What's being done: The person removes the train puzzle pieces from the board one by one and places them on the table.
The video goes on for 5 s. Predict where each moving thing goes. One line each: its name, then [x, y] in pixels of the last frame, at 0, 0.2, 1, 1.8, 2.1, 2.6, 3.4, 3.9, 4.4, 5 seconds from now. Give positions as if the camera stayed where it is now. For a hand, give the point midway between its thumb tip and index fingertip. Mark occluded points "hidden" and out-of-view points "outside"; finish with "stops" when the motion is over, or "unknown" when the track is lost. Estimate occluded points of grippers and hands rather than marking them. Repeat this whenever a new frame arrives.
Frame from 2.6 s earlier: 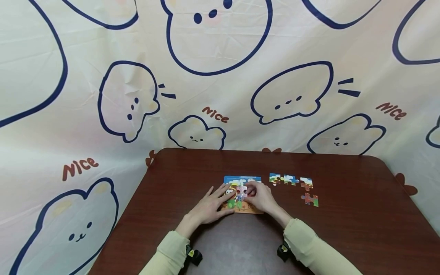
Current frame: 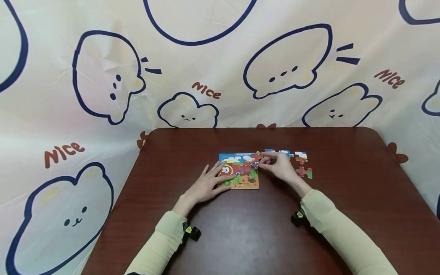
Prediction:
red puzzle piece with purple train wheel: [256, 160] [270, 164] [284, 171] stops
left hand: [228, 182] [228, 182] [227, 181] [217, 173] stops
right hand: [256, 159] [269, 163] [282, 170] [258, 160] [237, 162] [227, 169] [225, 174] [226, 171] [224, 173] [230, 166]

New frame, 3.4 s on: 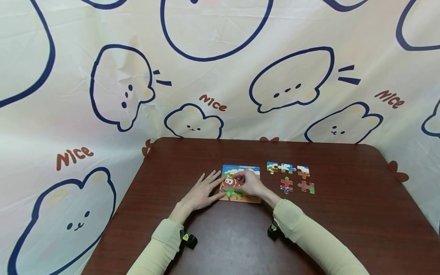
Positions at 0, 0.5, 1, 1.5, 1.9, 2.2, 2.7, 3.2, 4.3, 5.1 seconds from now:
puzzle piece with train face: [230, 182] [230, 181] [231, 182] [237, 175] [256, 173] [270, 176] [271, 182] stops
orange corner puzzle piece with cactus and rock: [254, 199] [254, 199] [254, 199] [254, 199] [254, 199] [254, 199] [254, 199] [254, 199] [248, 196] [245, 194]
right hand: [228, 184] [229, 181] [227, 183] [234, 176] [252, 173] [265, 176] [267, 180] [255, 182] [243, 194] [242, 191]

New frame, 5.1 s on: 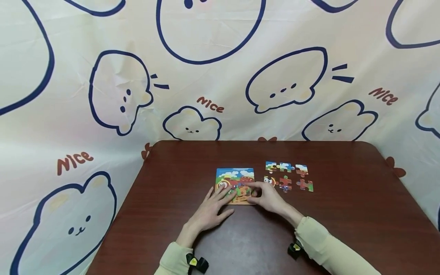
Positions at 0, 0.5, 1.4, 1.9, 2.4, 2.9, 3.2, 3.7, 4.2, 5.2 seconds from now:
orange corner puzzle piece with cactus and rock: [244, 194] [265, 190] [308, 203] stops
orange and green edge puzzle piece: [234, 199] [234, 199] [234, 199] [234, 199] [234, 199] [234, 199] [237, 199] [238, 198] [239, 196] [287, 202]
right hand: [241, 191] [261, 189] [305, 204] [306, 201] [258, 190] [238, 191] [238, 194] [237, 196] [237, 194] [280, 201]

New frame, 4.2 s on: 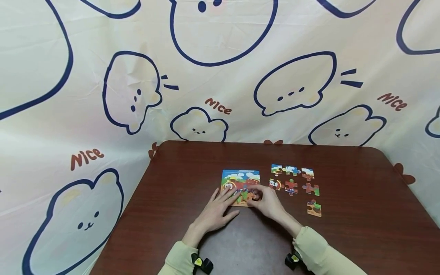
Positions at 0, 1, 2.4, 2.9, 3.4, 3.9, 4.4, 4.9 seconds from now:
orange and green edge puzzle piece: [246, 197] [293, 204] stops
right hand: [242, 195] [286, 203] [277, 193] [245, 189] [233, 192] [232, 197] [227, 194] [229, 193]

